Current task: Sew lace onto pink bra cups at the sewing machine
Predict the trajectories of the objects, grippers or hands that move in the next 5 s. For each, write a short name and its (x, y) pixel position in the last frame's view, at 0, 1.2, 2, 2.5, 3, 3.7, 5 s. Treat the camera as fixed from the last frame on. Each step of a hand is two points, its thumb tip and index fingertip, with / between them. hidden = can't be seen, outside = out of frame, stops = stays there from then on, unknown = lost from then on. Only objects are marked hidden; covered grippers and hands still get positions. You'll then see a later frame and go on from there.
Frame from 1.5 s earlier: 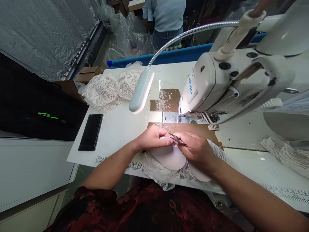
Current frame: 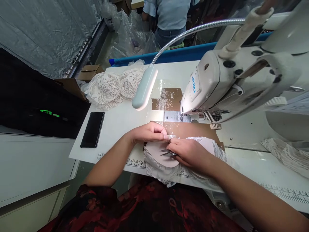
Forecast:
pink bra cup with white lace: (161, 158) (161, 147) (171, 143) (168, 130) (168, 123) (169, 117) (167, 115)
black thread snips: (168, 153) (175, 125) (206, 125) (240, 138) stops
left hand: (170, 139)/(164, 141) (160, 122)/(161, 124) (159, 135)/(165, 130) (181, 147)/(180, 137) (179, 139)/(182, 131) (178, 137)/(181, 128) (177, 134)/(181, 125)
right hand: (176, 153)/(172, 155) (169, 132)/(165, 128) (204, 136)/(198, 130) (186, 141)/(190, 146) (192, 134)/(184, 131) (192, 137)/(181, 134) (194, 131)/(184, 127)

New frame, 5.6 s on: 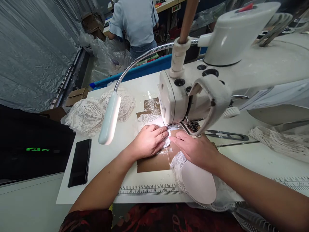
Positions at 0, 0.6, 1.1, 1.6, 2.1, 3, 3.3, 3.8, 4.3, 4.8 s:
pink bra cup with white lace: (154, 126) (152, 124) (152, 123) (148, 121) (148, 150) (142, 166) (146, 172) (149, 172) (151, 172) (147, 170)
black thread snips: (227, 135) (227, 135) (227, 135) (227, 135) (210, 136) (162, 149) (168, 146) (167, 146) (165, 146) (166, 151)
left hand: (165, 142)/(169, 134) (165, 138)/(165, 128) (165, 138)/(167, 131) (163, 136)/(163, 125) (151, 156)/(151, 138) (146, 151)/(153, 137) (161, 157)/(155, 151) (160, 153)/(160, 152) (162, 154)/(161, 153) (145, 158)/(148, 148)
right hand: (183, 141)/(174, 140) (184, 139)/(171, 134) (184, 139)/(172, 135) (184, 136)/(175, 132) (217, 141)/(207, 134) (154, 156)/(160, 158) (156, 151)/(162, 154) (164, 151)/(161, 146) (161, 148)/(163, 150) (161, 152)/(171, 159)

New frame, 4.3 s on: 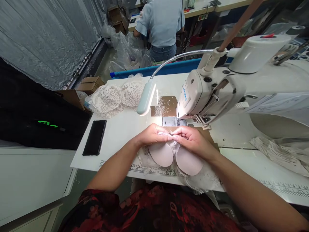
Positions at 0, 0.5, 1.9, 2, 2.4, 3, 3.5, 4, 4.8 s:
pink bra cup with white lace: (161, 153) (158, 151) (160, 152) (160, 152) (160, 156) (162, 154) (162, 155) (164, 157) (145, 151)
pink bra cup with white lace: (190, 162) (190, 162) (190, 162) (190, 162) (190, 162) (190, 162) (190, 162) (190, 162) (171, 159)
black thread snips: (177, 135) (177, 139) (175, 134) (176, 135) (173, 136) (174, 133) (172, 137) (173, 136) (188, 146)
left hand: (173, 140)/(171, 141) (158, 140)/(160, 135) (171, 139)/(170, 138) (172, 140)/(170, 138) (174, 144)/(167, 145) (168, 140)/(165, 141) (170, 141)/(163, 142) (172, 143)/(163, 143) (144, 143)/(145, 143)
right hand: (173, 135)/(173, 138) (173, 139)/(179, 146) (172, 136)/(173, 138) (173, 137)/(173, 137) (170, 137)/(172, 140) (173, 136)/(169, 133) (171, 140)/(168, 138) (169, 138)/(167, 139) (182, 146)/(176, 142)

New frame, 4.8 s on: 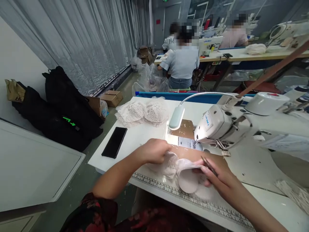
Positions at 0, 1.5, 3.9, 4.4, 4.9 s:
black thread snips: (210, 166) hidden (303, 216) stops
pink bra cup with white lace: hidden hidden (183, 170) (181, 174) (180, 181)
left hand: (163, 156)/(164, 157) outside (185, 158)/(181, 150) (179, 158)/(179, 160) (191, 171)/(184, 174)
right hand: (202, 166)/(194, 162) (277, 204)/(270, 185) unknown

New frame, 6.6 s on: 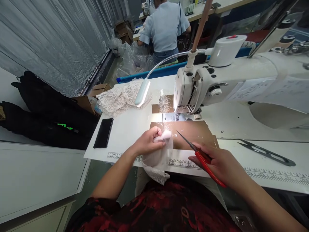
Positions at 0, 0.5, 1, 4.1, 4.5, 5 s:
red-handled scissors: (202, 159) (201, 167) hidden hidden outside outside
pink bra cup with white lace: (158, 156) (160, 168) (162, 172) (126, 118) stops
lace-covered bra cup: hidden hidden hidden (168, 171) (172, 166) (181, 170)
left hand: (165, 143)/(162, 137) (170, 148)/(170, 152) (172, 151)/(173, 153) (161, 183)/(164, 145) (156, 170)/(163, 168) (169, 173)/(173, 166)
right hand: (190, 157)/(188, 146) (190, 170)/(185, 154) unknown

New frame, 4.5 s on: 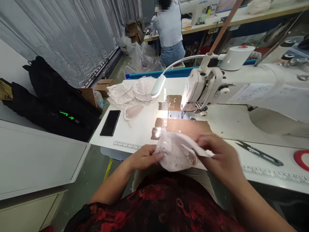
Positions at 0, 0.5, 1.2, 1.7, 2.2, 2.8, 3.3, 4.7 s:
lace-covered bra cup: (178, 152) (185, 156) (188, 137) (183, 137) (186, 138) (191, 154) (182, 153) (182, 151)
left hand: (163, 155)/(168, 155) (175, 158)/(177, 155) (163, 130)/(172, 131) (182, 151)/(182, 141) (189, 157)/(186, 151) (171, 154)/(177, 156) (181, 156)/(184, 145) (187, 145)/(184, 147)
right hand: (195, 150)/(200, 153) (186, 153)/(187, 144) (201, 134)/(195, 135) (203, 132)/(197, 135) (201, 137)/(195, 140) (205, 150)/(200, 152) (186, 154)/(184, 156) (189, 141)/(190, 148)

